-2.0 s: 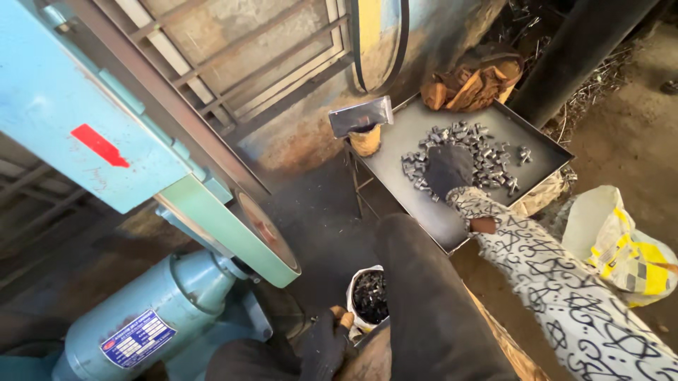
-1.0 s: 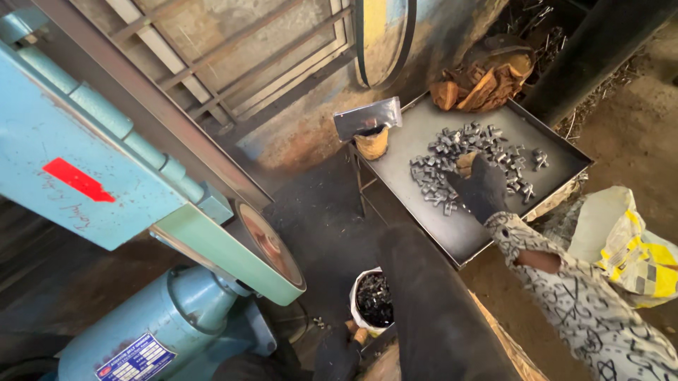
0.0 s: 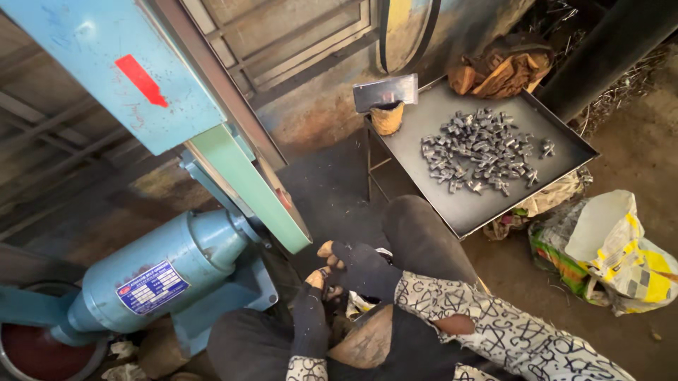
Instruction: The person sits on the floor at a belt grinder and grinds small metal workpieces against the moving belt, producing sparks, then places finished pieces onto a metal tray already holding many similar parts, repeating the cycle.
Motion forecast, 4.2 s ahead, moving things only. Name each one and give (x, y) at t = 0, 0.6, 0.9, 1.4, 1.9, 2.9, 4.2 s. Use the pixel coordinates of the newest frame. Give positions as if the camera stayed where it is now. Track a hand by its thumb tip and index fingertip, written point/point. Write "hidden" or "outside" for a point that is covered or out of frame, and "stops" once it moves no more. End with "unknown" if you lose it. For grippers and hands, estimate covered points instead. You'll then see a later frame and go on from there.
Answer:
small metal workpiece: (326, 273) (321, 269) (317, 256) (321, 256) (325, 250) stops
left hand: (322, 270)/(333, 265) (312, 269)/(320, 265) (312, 265)/(318, 259) (316, 263)/(317, 255) (320, 263)/(322, 263) (320, 257)/(326, 254) (318, 258)/(323, 254)
right hand: (329, 267)/(326, 258) (327, 277)/(326, 282) (322, 268)/(324, 271) (329, 266)/(328, 264) (329, 257)/(323, 254) (338, 255)/(339, 256) (331, 249)/(329, 252)

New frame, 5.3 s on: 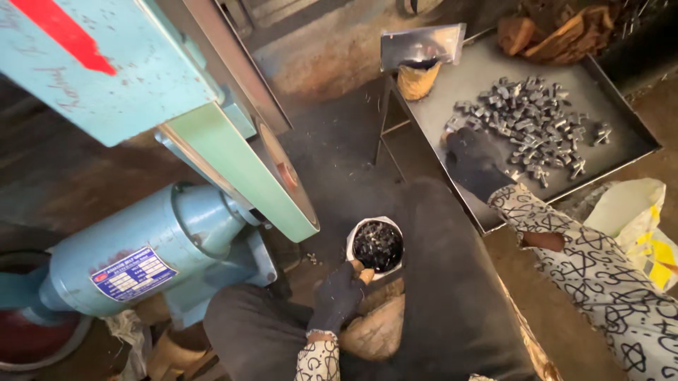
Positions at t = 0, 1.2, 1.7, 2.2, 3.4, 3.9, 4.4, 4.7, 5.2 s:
small metal workpiece: hidden hidden (331, 251) (326, 235) (325, 238) (326, 237) (337, 229) (339, 226) (338, 240)
left hand: (371, 273)/(361, 267) (326, 251)/(325, 240) (318, 250)/(319, 241) (317, 244)/(322, 238) (324, 247)/(324, 233) (323, 248)/(324, 237) (325, 238)/(330, 232) (330, 240)/(329, 236) (328, 250)/(322, 239)
right hand: (451, 152)/(450, 139) (336, 279)/(341, 278) (333, 263)/(332, 265) (329, 248)/(333, 251) (334, 250)/(332, 243) (337, 245)/(333, 244) (346, 235)/(345, 234) (350, 235)/(343, 228) (343, 250)/(339, 245)

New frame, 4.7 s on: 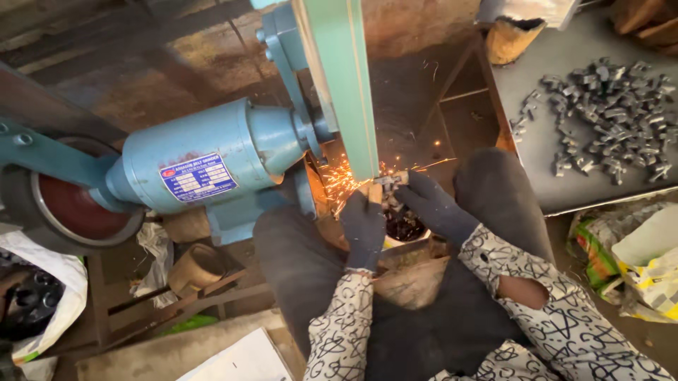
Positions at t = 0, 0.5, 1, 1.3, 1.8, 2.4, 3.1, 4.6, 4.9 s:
small metal workpiece: hidden hidden hidden hidden hidden hidden (373, 214) (378, 192) (376, 190)
left hand: (375, 194)/(373, 190) (375, 201)/(370, 190) (372, 190)/(374, 190) (376, 184)/(380, 184) (416, 238)/(408, 235) (401, 206)/(408, 200) (366, 198)/(370, 191) (376, 194)/(376, 185) (365, 194)/(366, 185)
right hand: (399, 192)/(393, 184) (392, 203)/(388, 198) (382, 184)/(382, 191) (391, 173)/(385, 177) (504, 147)/(508, 122) (477, 162)/(468, 162) (370, 224)/(368, 231) (387, 200)/(384, 193) (384, 196)/(376, 199)

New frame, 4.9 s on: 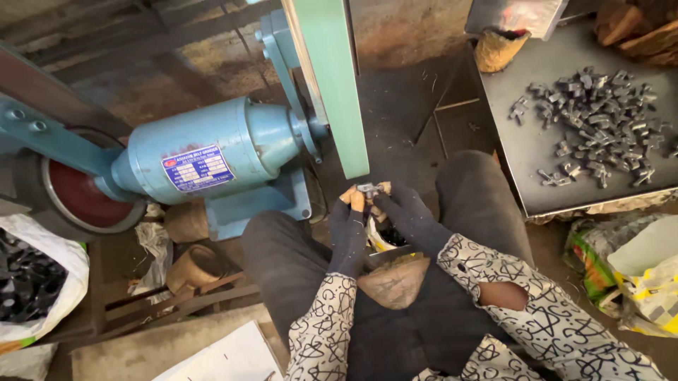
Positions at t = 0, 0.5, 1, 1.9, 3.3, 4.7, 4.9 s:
small metal workpiece: (369, 189) (382, 181) (377, 197) (376, 178) hidden hidden hidden
small metal workpiece: (518, 109) (518, 109) (518, 109) (518, 109) (364, 186) stops
right hand: (376, 195)/(369, 198) (388, 188)/(385, 191) (381, 204)/(380, 194) (387, 178)/(384, 175) (367, 201)/(365, 202) (377, 196)/(373, 191) (375, 192)/(370, 200)

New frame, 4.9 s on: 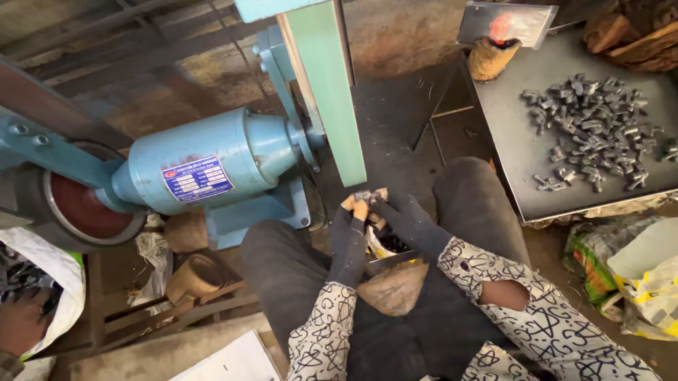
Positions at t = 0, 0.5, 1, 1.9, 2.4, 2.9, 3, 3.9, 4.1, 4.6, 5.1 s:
small metal workpiece: (364, 197) (377, 188) (377, 202) (376, 185) hidden hidden hidden hidden hidden hidden hidden
small metal workpiece: hidden hidden hidden hidden hidden (361, 217) (359, 221) (365, 196) (370, 192) (371, 187) (362, 191)
left hand: (361, 201)/(367, 194) (369, 195)/(370, 205) (367, 209)/(362, 198) (369, 202)/(373, 203) (401, 238)/(391, 233) (349, 206)/(358, 199) (353, 207)/(362, 201) (357, 201)/(363, 194) (360, 201)/(362, 195) (365, 201)/(363, 195) (356, 195)/(357, 190)
right hand: (373, 199)/(368, 207) (386, 196)/(381, 194) (380, 211)/(379, 203) (388, 190)/(389, 187) (514, 105)/(519, 94) (365, 227)/(371, 231) (359, 233)/(360, 241) (368, 207)/(368, 210) (372, 203)/(370, 205) (378, 200)/(371, 192) (372, 195)/(371, 202)

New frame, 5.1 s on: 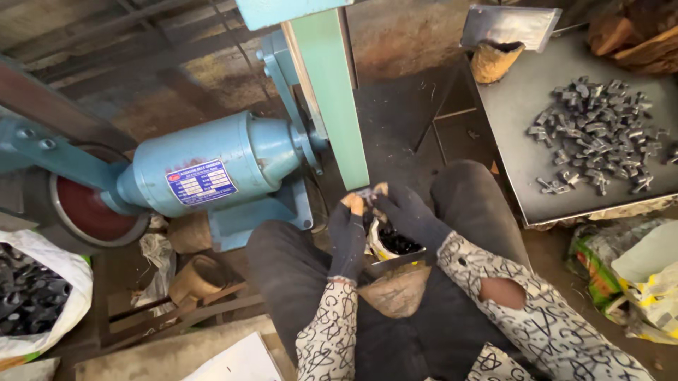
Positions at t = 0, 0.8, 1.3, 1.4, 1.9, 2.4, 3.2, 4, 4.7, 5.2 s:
small metal workpiece: (364, 194) (379, 203) (369, 190) (369, 191) (387, 188) hidden hidden hidden hidden hidden
small metal workpiece: hidden hidden hidden hidden hidden hidden (363, 214) (373, 195) (367, 202) (366, 193)
left hand: (358, 198)/(360, 192) (367, 203)/(370, 198) (365, 199)/(369, 195) (365, 199)/(368, 197) (378, 208)/(381, 210) (403, 222)/(404, 224) (353, 207)/(358, 200) (363, 205)/(368, 201) (367, 205)/(369, 198) (358, 197)/(363, 195)
right hand: (374, 198)/(374, 205) (389, 210)/(385, 195) (375, 193)/(374, 194) (375, 194)/(374, 197) (408, 191)/(405, 183) (511, 167)/(501, 148) (365, 224)/(363, 231) (374, 208)/(368, 203) (377, 217)/(375, 210) (375, 197)/(383, 198)

